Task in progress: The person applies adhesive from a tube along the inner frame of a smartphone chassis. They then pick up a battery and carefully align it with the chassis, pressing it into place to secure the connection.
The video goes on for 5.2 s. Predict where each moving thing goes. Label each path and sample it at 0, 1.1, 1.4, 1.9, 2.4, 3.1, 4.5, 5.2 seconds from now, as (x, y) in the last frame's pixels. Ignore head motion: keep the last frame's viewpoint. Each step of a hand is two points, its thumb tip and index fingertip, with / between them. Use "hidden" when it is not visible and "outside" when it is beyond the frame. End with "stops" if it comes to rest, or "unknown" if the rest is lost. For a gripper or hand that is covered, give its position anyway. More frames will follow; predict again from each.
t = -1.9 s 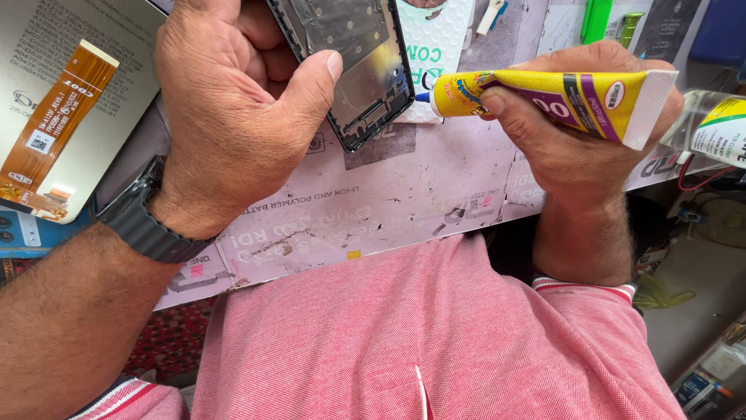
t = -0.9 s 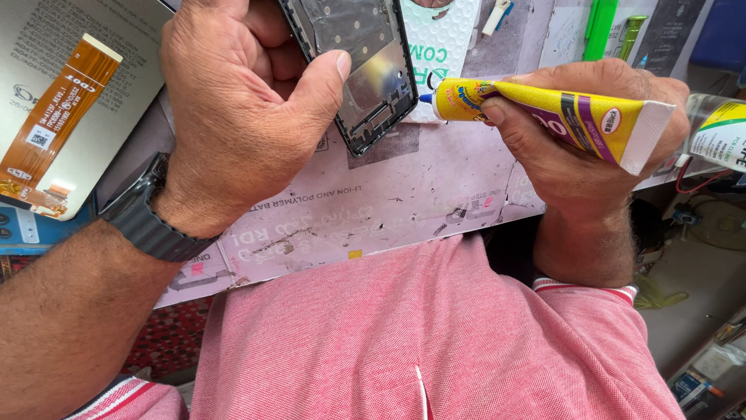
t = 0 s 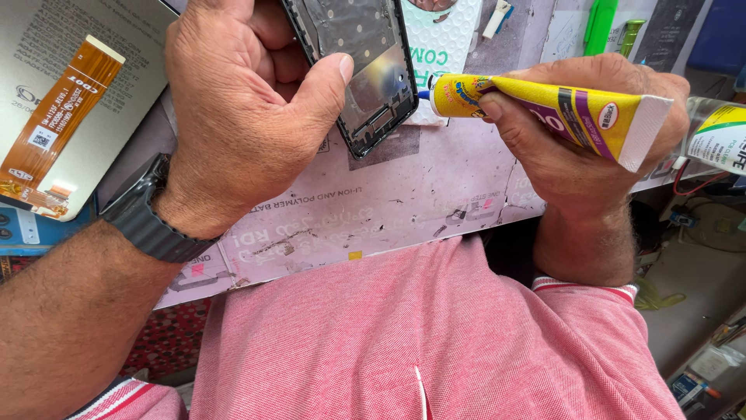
yellow and purple adhesive tube: (549, 110) (546, 104) (544, 99) (543, 114) (546, 104) (537, 113) (533, 109) (533, 120)
left hand: (336, 62)/(317, 11) (339, 62)/outside (336, 64)/outside (337, 61)/outside (338, 64)/outside (335, 64)/outside (336, 70)/(332, 28) (336, 69)/(332, 34)
right hand: (493, 109)/(524, 92) (492, 103)/(523, 85) (490, 99)/(523, 81) (494, 114)/(523, 95) (495, 104)/(527, 86) (491, 114)/(517, 93) (482, 104)/(510, 92) (479, 115)/(508, 104)

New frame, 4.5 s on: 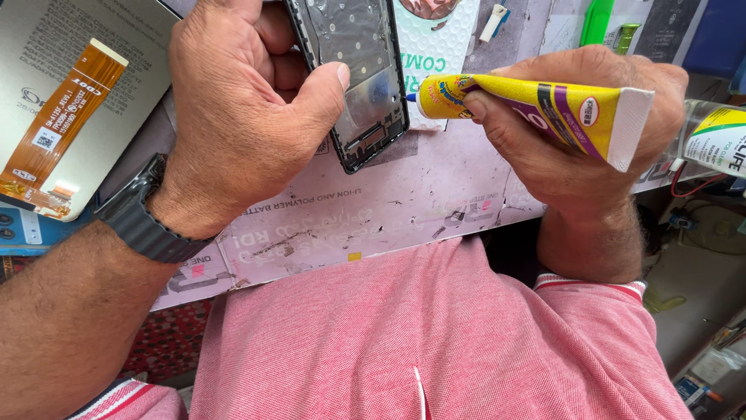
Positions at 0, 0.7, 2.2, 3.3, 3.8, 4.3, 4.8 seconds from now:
black smartphone chassis: (347, 47) (350, 50) (355, 59) (349, 79) (348, 83) (358, 91) (355, 87)
yellow and purple adhesive tube: (534, 107) (533, 119) (577, 88) (560, 63) (559, 74) (529, 142) (523, 135)
left hand: (333, 69)/(329, 26) (333, 68)/(328, 33) (340, 65)/(346, 59) (321, 101)/(290, 112) (320, 104)/(268, 132) (332, 107)/(299, 109) (331, 102)/(296, 110)
right hand: (482, 103)/(510, 90) (478, 113)/(508, 103) (524, 84)/(568, 64) (560, 89)/(545, 90) (542, 102)/(537, 95) (463, 134)/(494, 114) (468, 137)/(487, 111)

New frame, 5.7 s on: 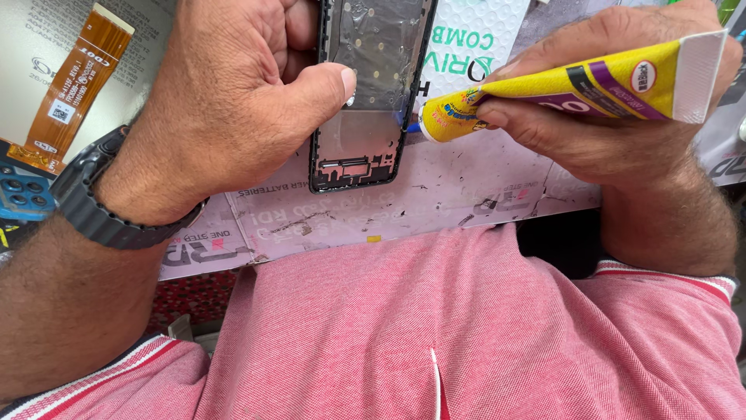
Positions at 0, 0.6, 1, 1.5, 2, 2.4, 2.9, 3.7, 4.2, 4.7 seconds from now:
yellow and purple adhesive tube: (557, 92) (562, 74) (563, 69) (563, 61) (564, 76) (572, 58) (570, 68) (578, 54) (582, 49) (581, 43)
left hand: (340, 75)/(307, 80) (341, 73)/(300, 77) (338, 73)/(313, 68) (335, 78)/(322, 56) (341, 74)/(314, 62) (336, 73)/(335, 44) (347, 75)/(356, 29) (344, 79)/(364, 9) (343, 83)/(363, 14) (343, 84)/outside
right hand: (491, 107)/(520, 73) (508, 97)/(535, 66) (509, 93)/(532, 62) (510, 89)/(535, 61) (503, 95)/(532, 63) (515, 84)/(542, 56) (506, 89)/(539, 59) (524, 81)/(554, 49) (529, 75)/(559, 42) (525, 71)/(557, 39)

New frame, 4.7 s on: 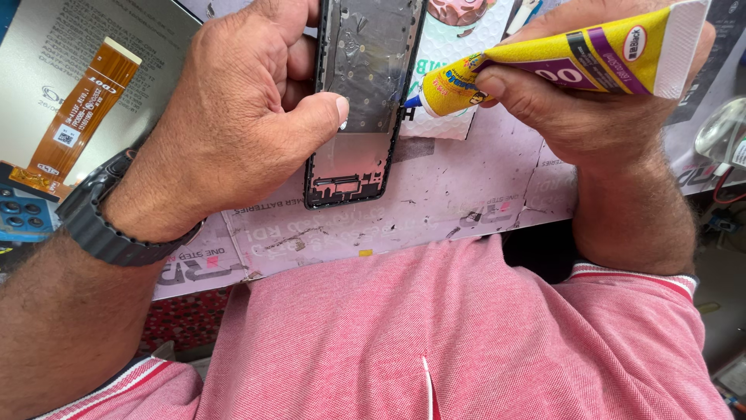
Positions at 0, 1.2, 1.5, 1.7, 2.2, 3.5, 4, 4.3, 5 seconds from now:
yellow and purple adhesive tube: (552, 61) (551, 63) (555, 56) (552, 57) (552, 64) (564, 42) (574, 34) (575, 32) (578, 20)
left hand: (334, 99)/(350, 20) (330, 98)/(355, 18) (331, 98)/(343, 12) (333, 106)/(345, 28) (336, 102)/(349, 15) (341, 105)/(350, 40) stops
right hand: (503, 86)/(530, 57) (501, 84)/(526, 57) (505, 82)/(536, 54) (503, 80)/(534, 51) (502, 85)/(528, 54) (505, 68)/(547, 33) (523, 62)/(551, 30) (519, 61)/(550, 25) (522, 56)/(551, 18)

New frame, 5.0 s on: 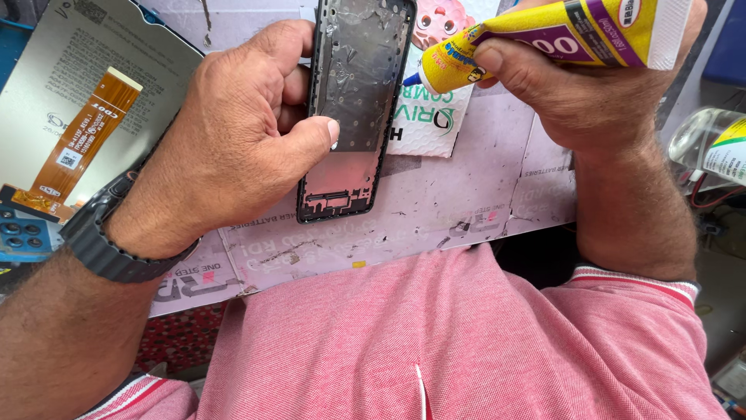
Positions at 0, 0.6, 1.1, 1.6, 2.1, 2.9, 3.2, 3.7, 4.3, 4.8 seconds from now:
yellow and purple adhesive tube: (551, 36) (549, 41) (549, 37) (549, 37) (553, 33) (555, 22) (556, 21) (558, 16) (559, 9) (556, 4)
left hand: (323, 127)/(335, 60) (326, 126)/(340, 64) (321, 131)/(335, 72) (327, 126)/(341, 64) (329, 131)/(342, 72) (326, 136)/(341, 71) (328, 138)/(345, 68) (329, 136)/(344, 71) (328, 135)/(347, 69) (329, 136)/(344, 77)
right hand: (502, 71)/(527, 35) (490, 65)/(524, 31) (500, 71)/(528, 34) (501, 71)/(533, 36) (503, 69)/(531, 32) (504, 62)/(556, 11) (504, 49)/(556, 1) (510, 37)/(533, 2) (506, 33)/outside (513, 32)/outside

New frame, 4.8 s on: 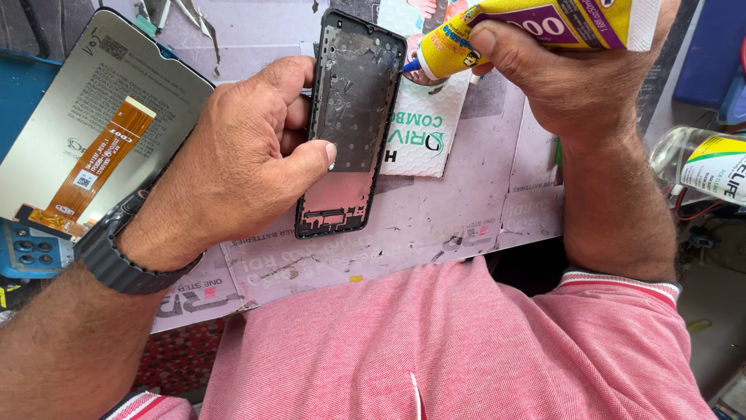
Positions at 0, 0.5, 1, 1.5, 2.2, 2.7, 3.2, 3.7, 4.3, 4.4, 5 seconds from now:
yellow and purple adhesive tube: (534, 20) (537, 18) (538, 17) (545, 11) (542, 12) (544, 7) (544, 4) (541, 6) (543, 23) (542, 28) (535, 27)
left hand: (323, 148)/(337, 91) (324, 148)/(336, 87) (322, 150)/(336, 94) (323, 149)/(334, 91) (323, 149)/(338, 97) (322, 148)/(332, 101) (323, 148)/(334, 98) (323, 150)/(334, 98) (323, 146)/(345, 65) (323, 147)/(348, 66) (323, 146)/(351, 70)
right hand: (495, 46)/(521, 8) (496, 44)/(524, 6) (496, 43)/(523, 7) (503, 38)/(546, 3) (499, 37)/outside (506, 33)/(538, 3) (508, 34)/outside (497, 35)/outside (494, 43)/(545, 8) (493, 44)/(535, 17) (492, 49)/(518, 21)

